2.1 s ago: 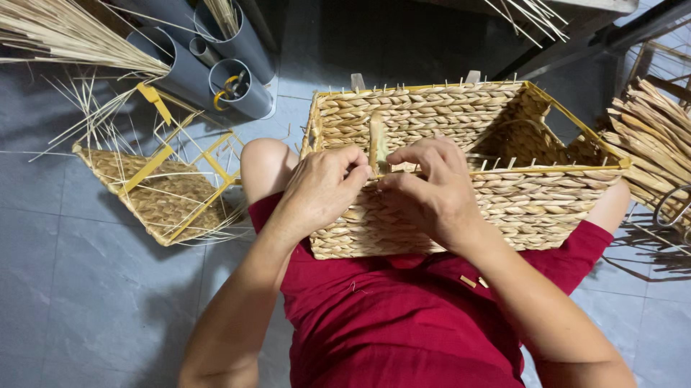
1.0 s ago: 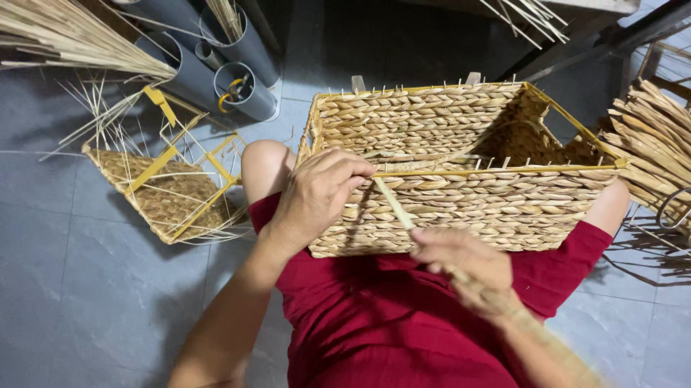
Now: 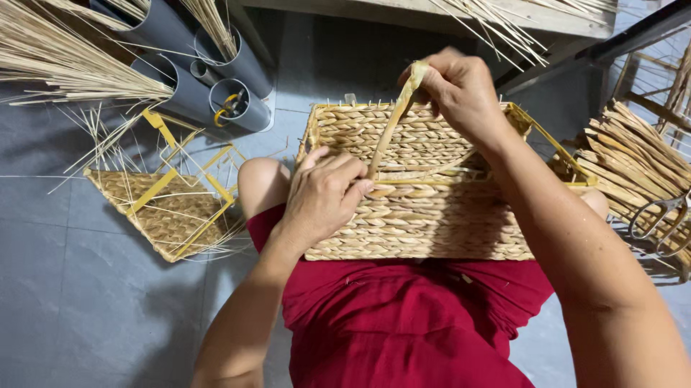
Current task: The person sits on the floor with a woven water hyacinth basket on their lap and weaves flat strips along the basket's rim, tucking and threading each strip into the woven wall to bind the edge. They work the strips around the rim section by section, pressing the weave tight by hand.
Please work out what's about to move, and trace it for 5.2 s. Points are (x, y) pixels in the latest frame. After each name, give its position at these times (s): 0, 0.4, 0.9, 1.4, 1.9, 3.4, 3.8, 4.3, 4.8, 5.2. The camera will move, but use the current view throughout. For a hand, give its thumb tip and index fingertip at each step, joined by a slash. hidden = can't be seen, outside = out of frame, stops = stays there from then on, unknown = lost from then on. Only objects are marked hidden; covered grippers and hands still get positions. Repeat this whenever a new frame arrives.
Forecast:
flat water hyacinth strip: (408, 88) (387, 106) (381, 109) (378, 116) (374, 125) (406, 282) (480, 247) (380, 141) (395, 90) (392, 112)
left hand: (372, 182)/(360, 181) (366, 188)/(353, 179) (365, 190)/(350, 171) (361, 182)/(353, 173) (362, 187)/(353, 178) (364, 170)/(353, 173) (363, 183)/(366, 173) (370, 170)/(366, 165) (372, 170)/(371, 167) (381, 183)/(373, 175)
right hand: (415, 68)/(407, 80) (393, 86)/(386, 109) (384, 97)/(377, 116) (378, 105)/(372, 123) (375, 128)/(371, 135) (387, 239)/(367, 217) (446, 245)/(427, 237) (402, 122)/(393, 128) (405, 67)/(400, 68) (399, 89)/(393, 110)

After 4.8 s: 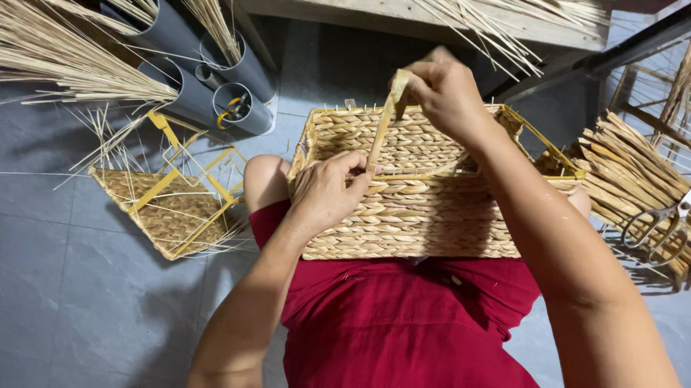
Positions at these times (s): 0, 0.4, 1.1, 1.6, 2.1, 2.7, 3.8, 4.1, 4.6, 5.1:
flat water hyacinth strip: (393, 97) (390, 118) (384, 128) (377, 141) (381, 180) (414, 248) (395, 178) (392, 73) (395, 124) (380, 140)
left hand: (369, 174)/(368, 172) (378, 188)/(370, 179) (372, 192)/(358, 178) (362, 181)/(355, 181) (361, 172)/(353, 176) (361, 168)/(353, 175) (357, 188)/(373, 176) (377, 179)/(367, 179) (378, 192)/(366, 184) (372, 193)/(357, 178)
right hand: (403, 75)/(398, 75) (398, 96)/(391, 116) (391, 110)/(384, 128) (386, 136)/(384, 144) (383, 224)/(392, 216) (400, 224)/(385, 204) (416, 182)/(398, 180) (395, 52)/(394, 4) (396, 101)/(387, 118) (382, 122)/(378, 137)

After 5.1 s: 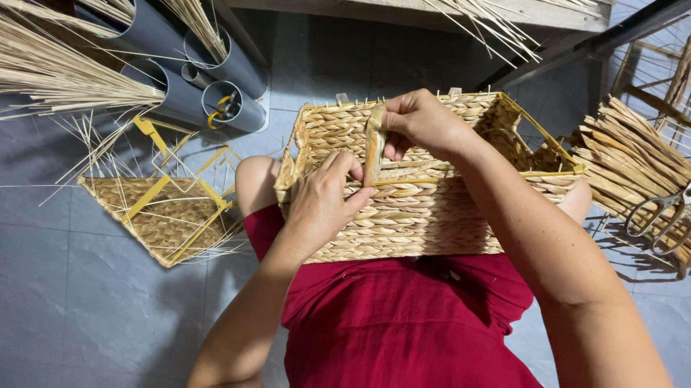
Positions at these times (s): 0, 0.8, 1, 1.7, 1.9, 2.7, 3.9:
flat water hyacinth strip: (375, 135) (373, 153) (376, 143) (380, 260) (460, 211) (373, 82) (383, 156)
left hand: (369, 191)/(352, 176) (365, 177)/(355, 177) (368, 173)/(358, 175) (369, 171)/(356, 172) (365, 192)/(368, 177) (378, 165)/(372, 169) (372, 178)/(364, 180)
right hand: (377, 116)/(373, 132) (404, 156)/(402, 138) (388, 195)/(382, 185) (386, 235)/(377, 223) (444, 219)/(431, 218) (371, 81)/(357, 68) (400, 142)/(404, 129)

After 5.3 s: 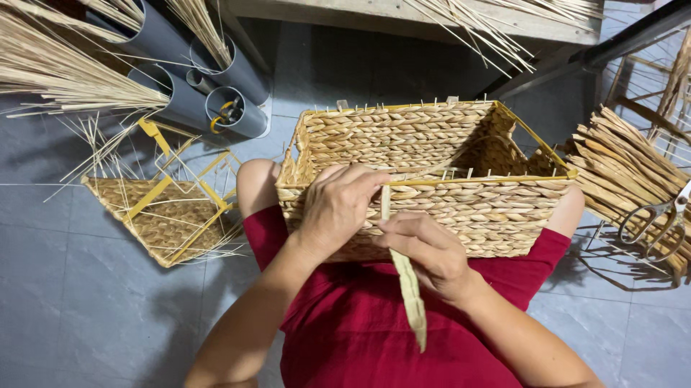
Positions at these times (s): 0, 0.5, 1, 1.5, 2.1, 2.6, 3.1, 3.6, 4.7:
flat water hyacinth strip: (404, 269) (388, 91) (393, 133) (383, 147) (386, 154) (404, 238) (407, 196) (382, 98) (391, 155)
left hand: (372, 186)/(386, 176) (389, 181)/(374, 175) (386, 185)/(374, 176) (381, 189)/(365, 172) (383, 170)/(374, 169) (385, 172)/(374, 174) (377, 185)/(388, 175) (388, 171)/(381, 175) (393, 192)/(378, 173)
right hand: (389, 254)/(384, 240) (391, 96)/(380, 61) (402, 112)/(401, 108) (384, 129)/(381, 145) (405, 193)/(406, 179) (440, 238)/(417, 211) (437, 222)/(421, 215) (384, 107)/(371, 70) (394, 146)/(390, 152)

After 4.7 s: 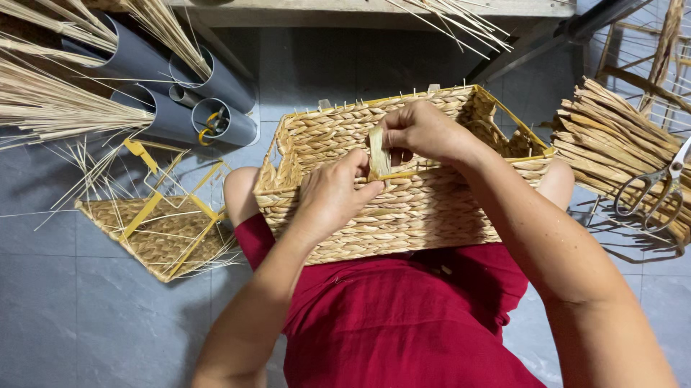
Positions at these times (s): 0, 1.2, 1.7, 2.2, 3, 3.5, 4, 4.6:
flat water hyacinth strip: (378, 149) (401, 223) (408, 237) (371, 120) (380, 156) (383, 165) (400, 203) (429, 198)
left hand: (382, 185)/(366, 167) (376, 167)/(366, 176) (371, 185)/(373, 176) (381, 180)/(374, 176) (381, 190)/(362, 175) (381, 176)/(373, 176) (385, 174)/(372, 179) (382, 188)/(381, 175)
right hand: (379, 139)/(376, 145) (412, 211)/(387, 200) (400, 235)/(397, 226) (378, 120)/(358, 92) (384, 144)/(375, 146) (398, 158)/(388, 140) (418, 238)/(422, 234) (441, 209)/(422, 202)

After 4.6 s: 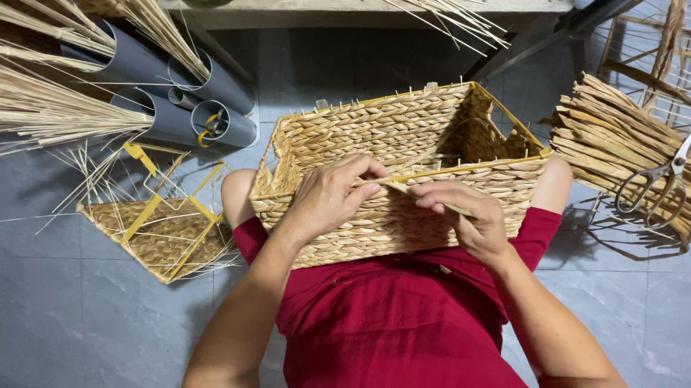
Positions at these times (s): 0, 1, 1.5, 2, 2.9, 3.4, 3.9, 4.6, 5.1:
flat water hyacinth strip: (426, 197) (389, 151) (389, 159) (391, 168) (415, 197) (416, 148) (398, 160) (393, 172) (397, 174)
left hand: (379, 187)/(378, 175) (391, 184)/(381, 175) (387, 186)/(372, 171) (384, 184)/(373, 176) (389, 178)/(389, 173) (399, 175)/(390, 173) (397, 180)/(385, 174) (399, 193)/(380, 171) (390, 184)/(382, 175)
right hand: (439, 208)/(420, 201) (391, 134)/(384, 129) (383, 148)/(377, 151) (387, 173)/(385, 174) (445, 210)/(452, 211) (420, 114)/(424, 95) (407, 147)/(397, 136) (394, 168)/(388, 163) (395, 175)/(394, 173)

